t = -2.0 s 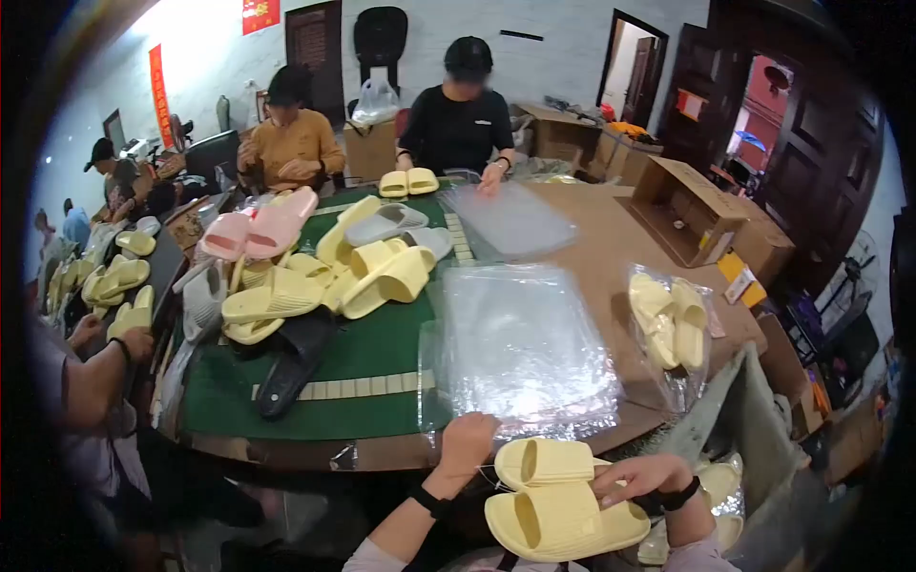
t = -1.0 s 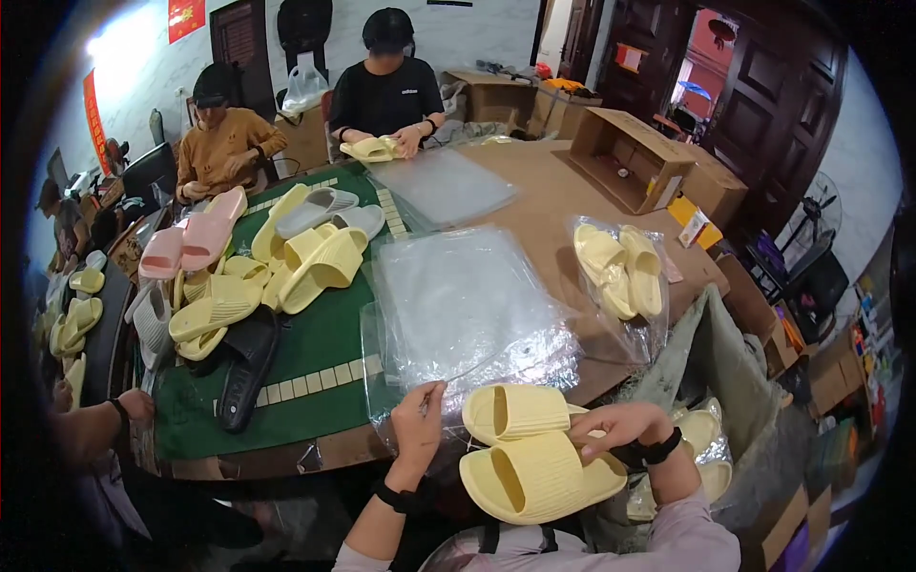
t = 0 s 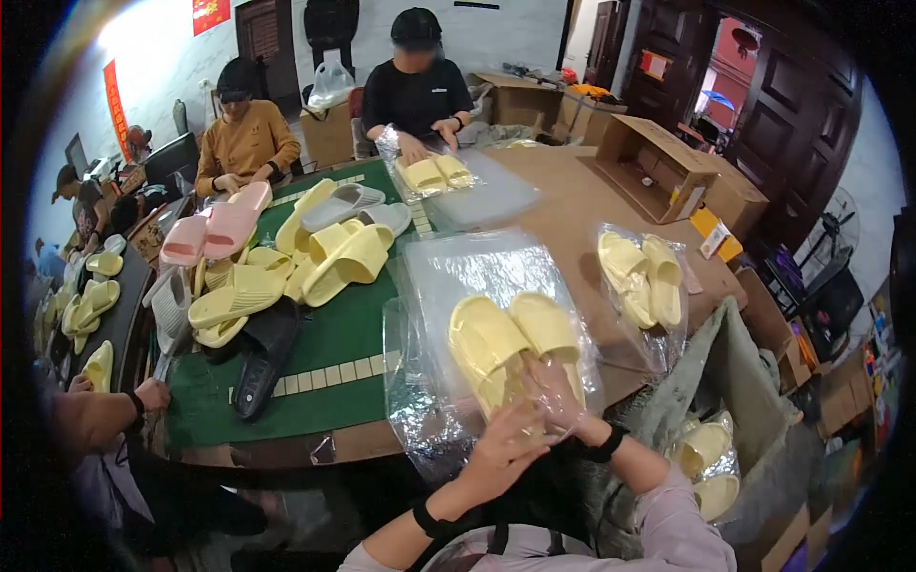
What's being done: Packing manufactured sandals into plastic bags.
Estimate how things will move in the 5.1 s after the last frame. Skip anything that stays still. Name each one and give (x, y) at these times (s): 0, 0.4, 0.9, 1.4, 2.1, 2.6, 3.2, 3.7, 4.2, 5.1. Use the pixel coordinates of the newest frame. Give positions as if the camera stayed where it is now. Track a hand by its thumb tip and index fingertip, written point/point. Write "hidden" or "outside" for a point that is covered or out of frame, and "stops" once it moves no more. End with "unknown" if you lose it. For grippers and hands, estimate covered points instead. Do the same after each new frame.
pair of yellow sandals: (515, 357) (489, 341) (486, 332) (486, 344) (576, 252) (554, 235) stops
clear plastic bag: (498, 357) (477, 353) (466, 353) (466, 365) (575, 257) (556, 239) stops
pair of pink sandals: (216, 227) (216, 227) (216, 227) (216, 227) (216, 227) (216, 227) (216, 227) (216, 227) (216, 227) (222, 144)
left hand: (542, 451)/(557, 438) (518, 425)/(518, 409) (496, 423)/(507, 417) (509, 431)/(516, 425) (491, 443)/(479, 414) (484, 448)/(476, 416) (345, 385)/(342, 369) (306, 354)/(289, 347) (233, 291)/(209, 307) (201, 222)/(195, 222)
right hand: (523, 382)/(522, 354) (518, 403)/(506, 375) (533, 403)/(543, 358) (537, 430)/(525, 396) (642, 248)/(643, 230) (532, 347)/(536, 316) (530, 387)/(540, 355) (456, 401)/(441, 372) (469, 410)/(458, 385) (446, 398)/(441, 385)

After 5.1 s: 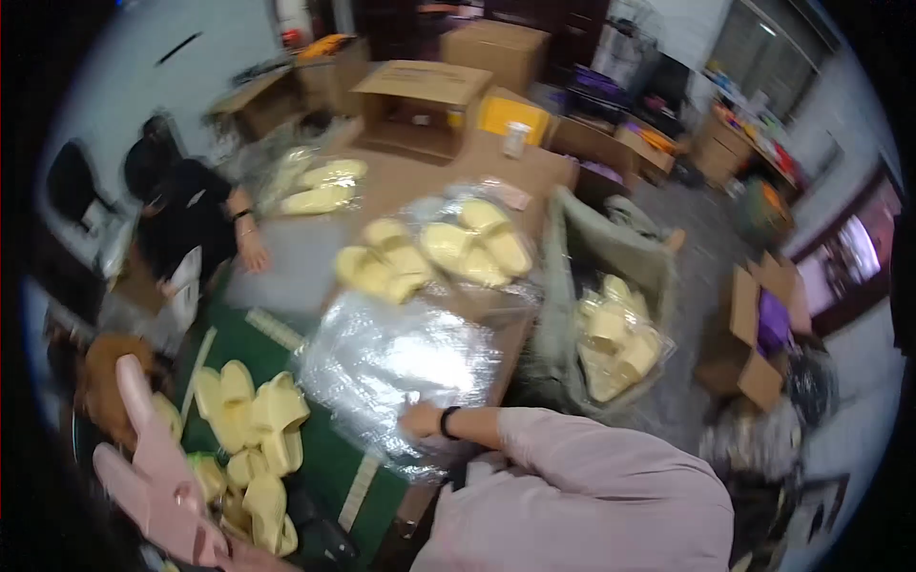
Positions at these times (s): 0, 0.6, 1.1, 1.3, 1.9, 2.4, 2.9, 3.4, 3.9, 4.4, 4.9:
pair of pink sandals: (165, 479) (429, 405) (443, 376) (451, 382) (423, 384) (423, 387) (404, 390) (419, 384) (448, 381) (463, 405) (462, 412)
left hand: (227, 529)/(220, 530) (349, 419)/(356, 408) (375, 383)/(390, 373) (378, 395)/(391, 389) (427, 421)/(404, 409) (383, 433)/(387, 433) (383, 435)/(389, 434) (452, 433)/(426, 413) (435, 435)/(423, 426) (416, 425)/(405, 417) (394, 423)/(384, 415)
right hand: (417, 429)/(404, 422) (458, 339)/(441, 375) (487, 390)/(470, 382) (478, 390)/(467, 383) (435, 404)/(426, 407) (434, 392)/(433, 384) (422, 380)/(413, 379) (436, 370)/(430, 365) (455, 369)/(450, 371) (464, 390)/(458, 394) (466, 398)/(457, 399)

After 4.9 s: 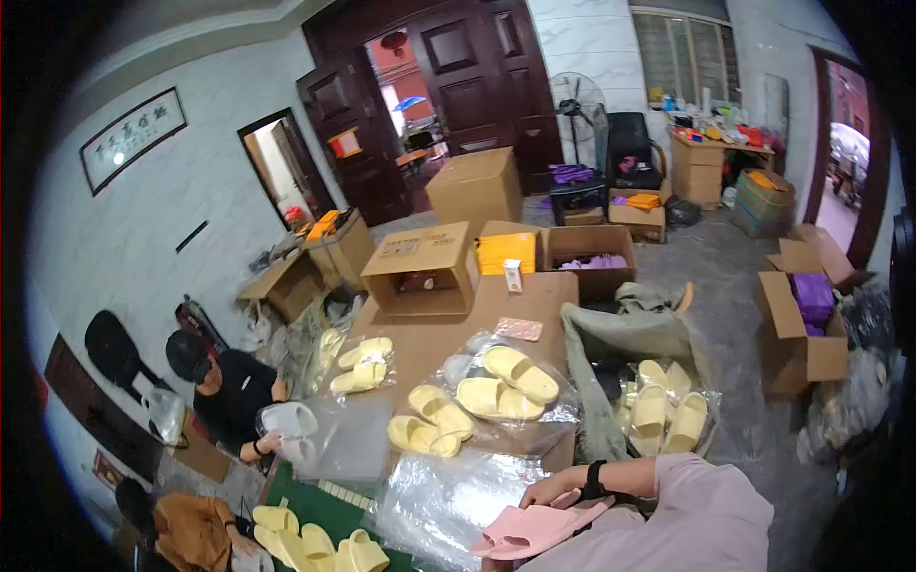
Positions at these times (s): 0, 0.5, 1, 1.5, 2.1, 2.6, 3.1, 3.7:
pair of pink sandals: (532, 529) (538, 521) (543, 523) (511, 508) (517, 496) (503, 500) (476, 502) (464, 514)
clear plastic bag: (455, 503) (455, 503) (455, 503) (441, 500) (435, 506) (441, 505) (458, 506) (465, 517)
left hand: (473, 552)/(463, 547) (502, 526)/(495, 519) (486, 536)/(480, 531) (471, 535)/(465, 533) (480, 535)/(477, 531) (478, 518)/(474, 513) (490, 508)/(487, 506) (443, 522)/(442, 520)
right hand: (532, 517)/(525, 519) (536, 510)/(535, 513) (532, 516)/(530, 521) (512, 503)/(512, 499) (520, 492)/(520, 487) (503, 507)/(501, 502) (468, 503)/(467, 493) (454, 482)/(445, 488)

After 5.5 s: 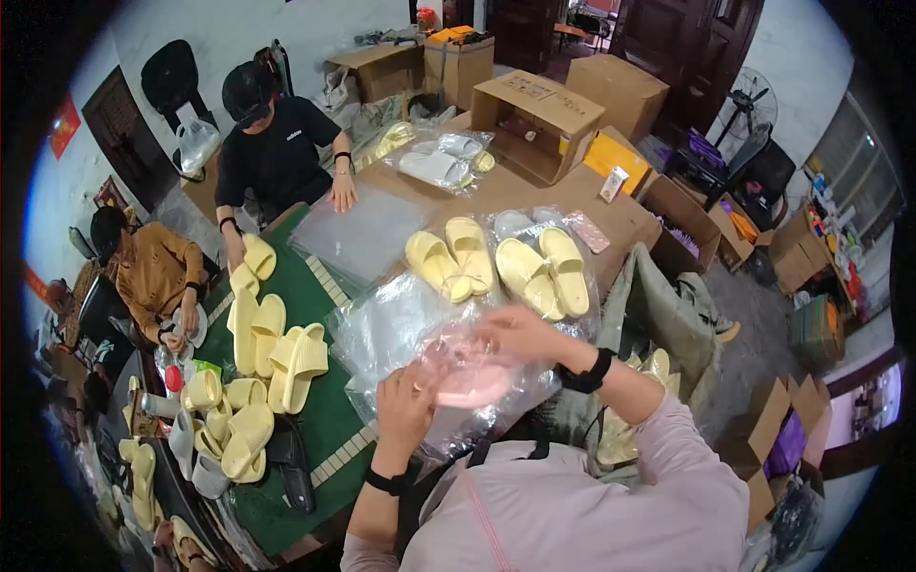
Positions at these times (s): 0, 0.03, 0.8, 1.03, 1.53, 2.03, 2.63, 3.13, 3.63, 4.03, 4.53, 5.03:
pair of pink sandals: (467, 370) (467, 366) (455, 381) (457, 360) (514, 210) (513, 249) stops
clear plastic bag: (469, 375) (470, 370) (458, 384) (458, 360) (516, 218) (516, 257) stops
pair of yellow sandals: (246, 443) (246, 443) (246, 443) (246, 443) (246, 443) (246, 443) (246, 443) (251, 407) (241, 330) (286, 314) (417, 368) (419, 368)
left hand: (429, 401)/(440, 371) (429, 401)/(441, 373) (434, 409)/(420, 386) (422, 414)/(394, 379) (466, 422)/(455, 401) (462, 422)/(447, 406) (291, 432)/(267, 434) (263, 412)/(265, 412) (257, 334)/(256, 333) (327, 342)/(315, 331) (438, 408)/(435, 403) (432, 406)/(413, 401)
right hand: (479, 334)/(465, 324) (483, 330)/(468, 319) (500, 367)/(475, 356) (501, 312)/(478, 300) (544, 259)/(535, 241) (492, 355)/(485, 341) (480, 434)/(466, 420) (480, 446)/(459, 427) (482, 443)/(456, 429) (476, 434)/(457, 423) (468, 451)/(452, 466) (748, 462)/outside

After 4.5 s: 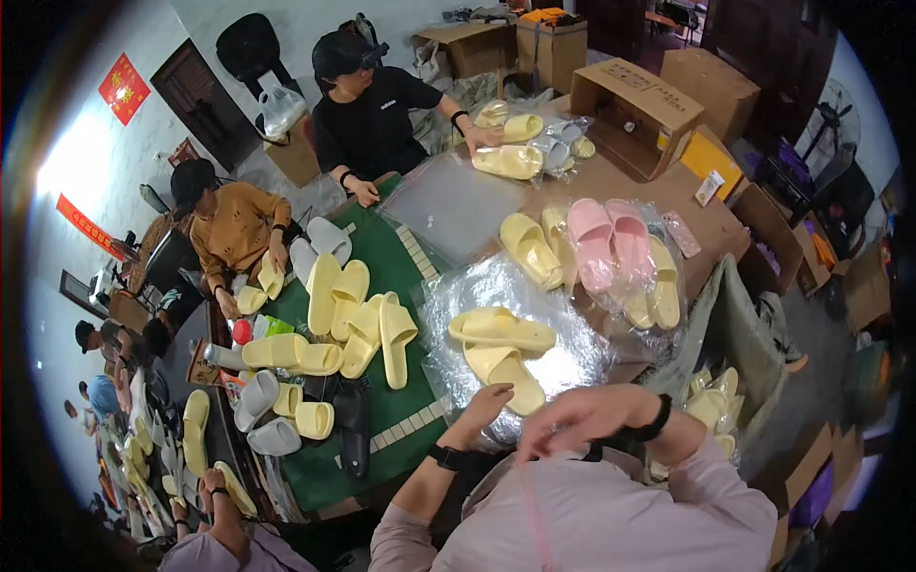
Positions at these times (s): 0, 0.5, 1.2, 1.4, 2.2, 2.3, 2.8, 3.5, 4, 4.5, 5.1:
pair of yellow sandals: (501, 352) (500, 351) (498, 353) (501, 352) (501, 353) (500, 354) (506, 354) (500, 354) (516, 351) (537, 371) (544, 375)
left hand: (514, 394)/(511, 388) (506, 390)/(487, 382) (501, 393)/(479, 391) (503, 393)/(482, 390) (505, 392)/(500, 390) (504, 392)/(500, 389) (504, 391)/(503, 390) (490, 405)/(488, 400) (508, 395)/(504, 384) (528, 414)/(514, 385) (533, 411)/(531, 391)
right hand: (548, 449)/(526, 460) (801, 508)/outside unknown

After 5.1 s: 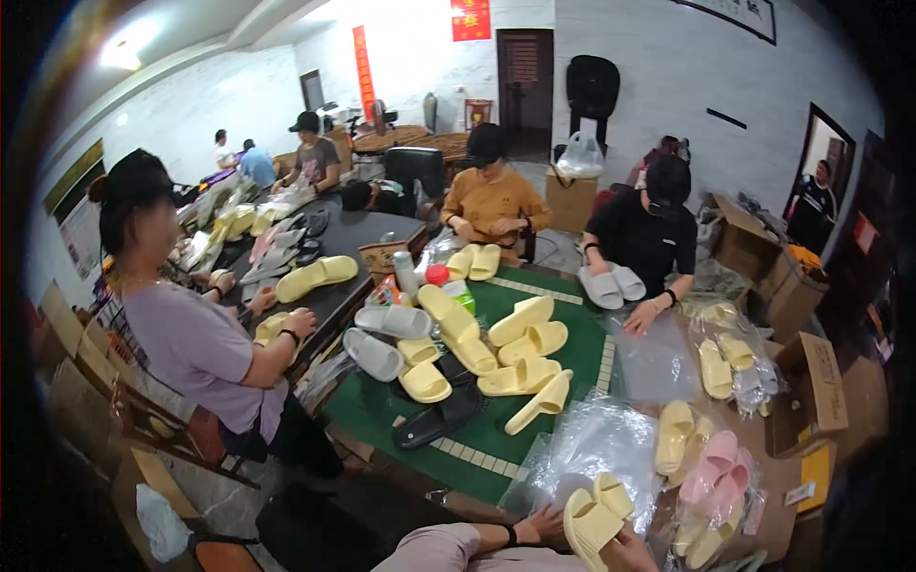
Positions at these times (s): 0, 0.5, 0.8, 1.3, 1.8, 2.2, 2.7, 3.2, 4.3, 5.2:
pair of yellow sandals: (597, 519) (588, 518) (596, 522) (598, 529) (591, 550) (588, 556) (605, 538) (617, 522) (600, 461) (583, 489)
clear plastic bag: (594, 460) (594, 460) (594, 460) (594, 460) (603, 471) (604, 469) (607, 461) (600, 469) (604, 464) (591, 485)
left hand: (555, 535)/(569, 522) (545, 530)/(556, 519) (548, 521)/(555, 509) (546, 532)/(554, 525) (569, 511)/(571, 507) (572, 496)/(570, 495) (580, 496)/(582, 494) (590, 508)/(599, 501) (587, 549)/(597, 544) (604, 504)/(611, 497)
right hand: (606, 544)/(605, 533) (602, 540)/(601, 521) (609, 543)/(607, 523) (606, 545)/(606, 528) outside/(595, 556) outside/(592, 567) (620, 554)/(615, 539) (620, 533)/(618, 525) (587, 475)/(595, 467) (590, 512)/(613, 489)

